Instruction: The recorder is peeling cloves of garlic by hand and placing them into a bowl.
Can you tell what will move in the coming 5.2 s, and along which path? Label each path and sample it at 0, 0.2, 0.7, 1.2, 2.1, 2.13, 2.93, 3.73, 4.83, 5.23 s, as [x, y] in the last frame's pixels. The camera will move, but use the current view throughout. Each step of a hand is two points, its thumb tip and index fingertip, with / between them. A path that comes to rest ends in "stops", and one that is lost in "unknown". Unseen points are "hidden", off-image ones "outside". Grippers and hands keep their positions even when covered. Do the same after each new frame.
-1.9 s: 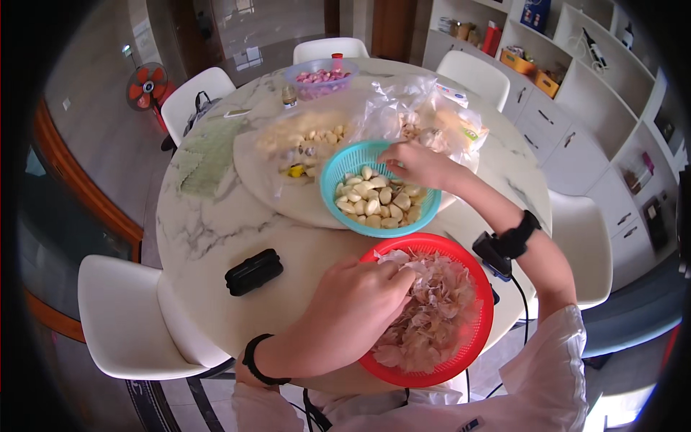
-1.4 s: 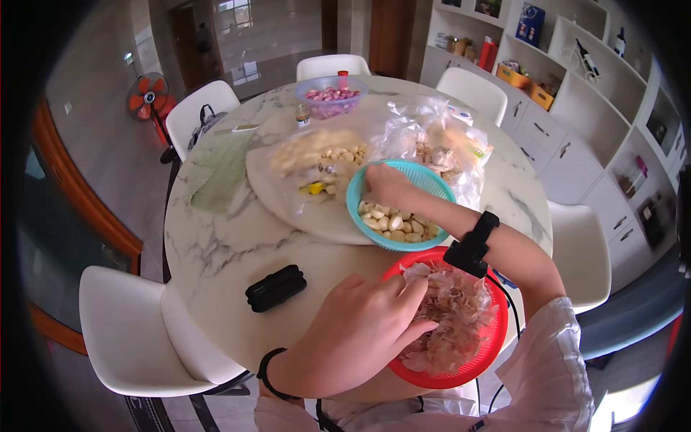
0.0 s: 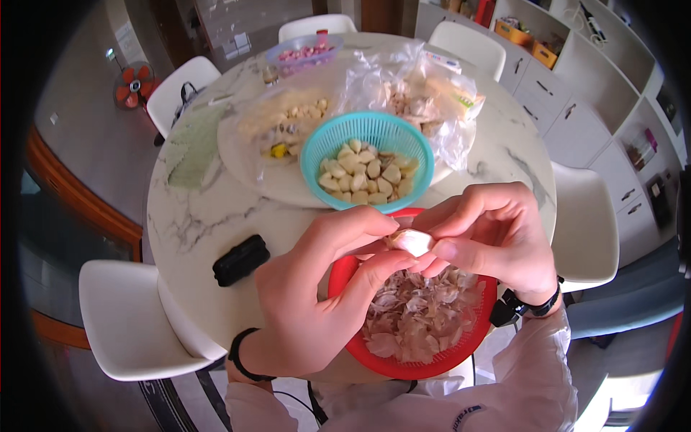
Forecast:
garlic clove with papery skin: [412, 242] [443, 250] [441, 249] [439, 243] [436, 231] [439, 227] [452, 230] [438, 247] [437, 236] [436, 237]
left hand: [393, 255]/[377, 200] [419, 257]/[418, 244] [431, 257]/[433, 251] [424, 254]/[425, 244] [416, 261]/[418, 245] [415, 263]/[418, 247] [434, 266]/[432, 232] [411, 256]/[415, 249] [410, 248]/[414, 237] [410, 247]/[416, 236]
right hand: [447, 251]/[438, 240] [452, 248]/[456, 238] [455, 259]/[419, 242] [451, 261]/[422, 230] [442, 247]/[423, 225] [444, 241]/[425, 220] [464, 233]/[446, 211] [447, 260]/[443, 241] [445, 249]/[441, 232] [443, 251]/[439, 234]

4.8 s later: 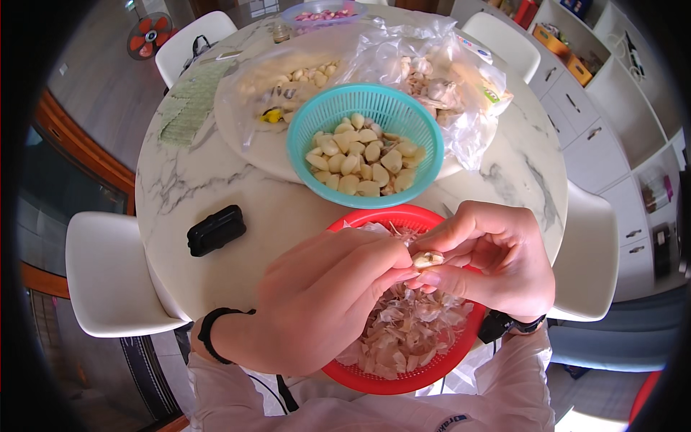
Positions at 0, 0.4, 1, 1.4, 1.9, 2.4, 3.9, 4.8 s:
garlic clove with papery skin: [428, 259] [426, 258] [426, 252] [425, 258] [433, 249] [437, 229] [443, 281] [431, 280]
left hand: [392, 265]/[398, 256] [392, 264]/[400, 255] [393, 269]/[404, 250] [392, 270]/[401, 255] [389, 275]/[404, 258] [386, 273]/[399, 256] [409, 301]/[420, 288] [392, 283]/[406, 277]
right hand: [435, 276]/[434, 255] [432, 277]/[431, 256] [426, 279]/[430, 247] [425, 284]/[432, 252] [442, 268]/[445, 245] [453, 238]/[441, 220] [453, 251]/[414, 255] [433, 253]/[414, 264]

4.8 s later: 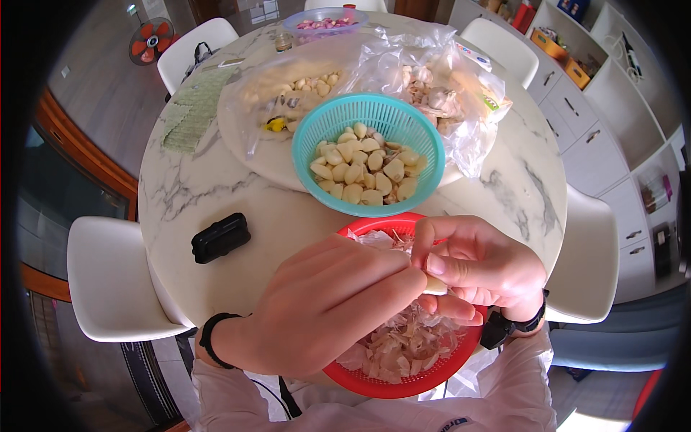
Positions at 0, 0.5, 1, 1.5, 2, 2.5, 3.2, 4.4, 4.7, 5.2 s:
garlic clove with papery skin: [434, 285] [421, 275] [453, 237] [444, 253] [430, 288] [427, 293] [432, 292] [437, 295] [433, 294] [441, 298]
left hand: [397, 288]/[411, 282] [383, 273]/[406, 267] [397, 308]/[417, 277] [383, 294]/[414, 272] [403, 298]/[414, 286] [402, 298]/[410, 289] [408, 300]/[419, 287] [410, 304]/[423, 293] [406, 299]/[417, 285] [411, 301]/[420, 290]
right hand: [436, 259]/[418, 270] [433, 279]/[399, 253] [453, 253]/[424, 220] [462, 242]/[423, 244] [440, 288]/[416, 279] [433, 294]/[418, 289] [439, 288]/[423, 283] [443, 292]/[431, 296] [438, 283]/[440, 298] [445, 289]/[431, 295]

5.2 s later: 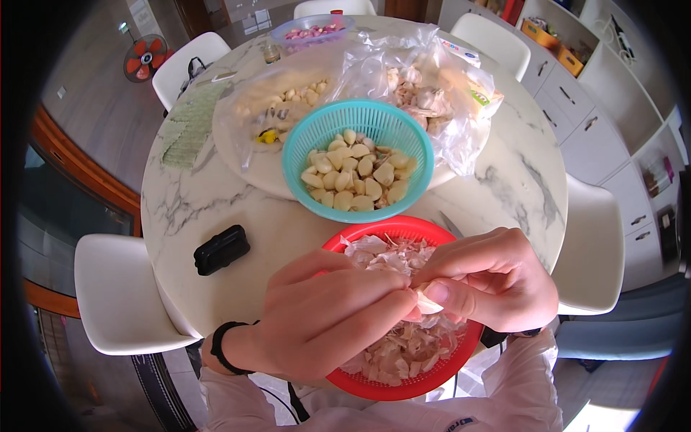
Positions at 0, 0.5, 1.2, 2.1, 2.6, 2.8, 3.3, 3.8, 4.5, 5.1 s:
garlic clove with papery skin: [428, 301] [426, 305] [420, 271] [417, 274] [412, 281] [409, 286] [413, 289] [409, 283] [408, 286] [443, 243]
left hand: [400, 305]/[404, 294] [399, 313]/[407, 301] [390, 302]/[394, 300] [377, 283]/[388, 267] [383, 294]/[397, 277] [382, 292]/[398, 279] [382, 299]/[396, 287] [380, 296]/[392, 285] [379, 295]/[388, 285] [382, 310]/[401, 301]
right hand: [431, 292]/[417, 299] [433, 298]/[420, 297] [429, 260]/[410, 258] [427, 284]/[408, 258] [421, 294]/[406, 268] [418, 299]/[407, 271] [426, 299]/[412, 274] [419, 292]/[409, 270] [415, 296]/[401, 272] [462, 222]/[422, 234]

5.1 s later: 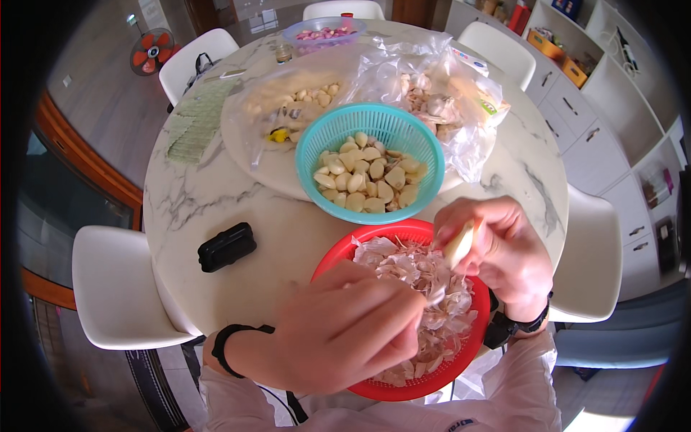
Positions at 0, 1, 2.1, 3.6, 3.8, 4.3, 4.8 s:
garlic clove with papery skin: [459, 244] [425, 276] [436, 308] [436, 282] [441, 269] [488, 208] [454, 274]
left hand: [397, 308]/[418, 299] [405, 292]/[410, 262] [414, 322]/[427, 312] [406, 307]/[420, 298] [400, 301]/[417, 290] [402, 305]/[418, 296] [411, 298]/[427, 264]
right hand: [478, 225]/[439, 235] [441, 279]/[416, 265] [444, 331]/[420, 305] [444, 307]/[409, 291] [452, 284]/[418, 263] [505, 219]/[457, 218] [466, 290]/[445, 258]

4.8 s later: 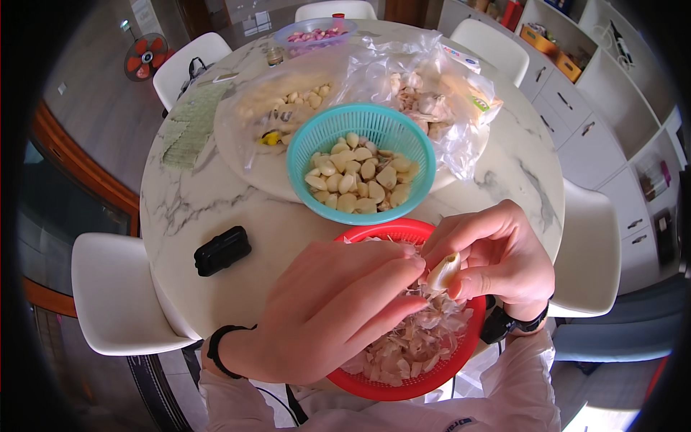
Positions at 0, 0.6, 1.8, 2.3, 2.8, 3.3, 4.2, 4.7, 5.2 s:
garlic clove with papery skin: [443, 273] [440, 275] [443, 274] [437, 276] [436, 269] [435, 275] [426, 278] [424, 276] [430, 270]
left hand: [401, 298]/[414, 264] [407, 300]/[419, 273] [406, 296]/[421, 270] [405, 302]/[411, 279] [412, 296]/[423, 281] [405, 297]/[419, 273] [387, 288]/[403, 271] [385, 284]/[398, 272] [399, 300]/[404, 278]
right hand: [455, 289]/[433, 257] [440, 298]/[427, 268] [440, 293]/[433, 270] [440, 293]/[430, 268] [436, 292]/[415, 258] [435, 298]/[420, 261] [421, 296]/[419, 267] [421, 291]/[418, 262] [440, 289]/[418, 260]

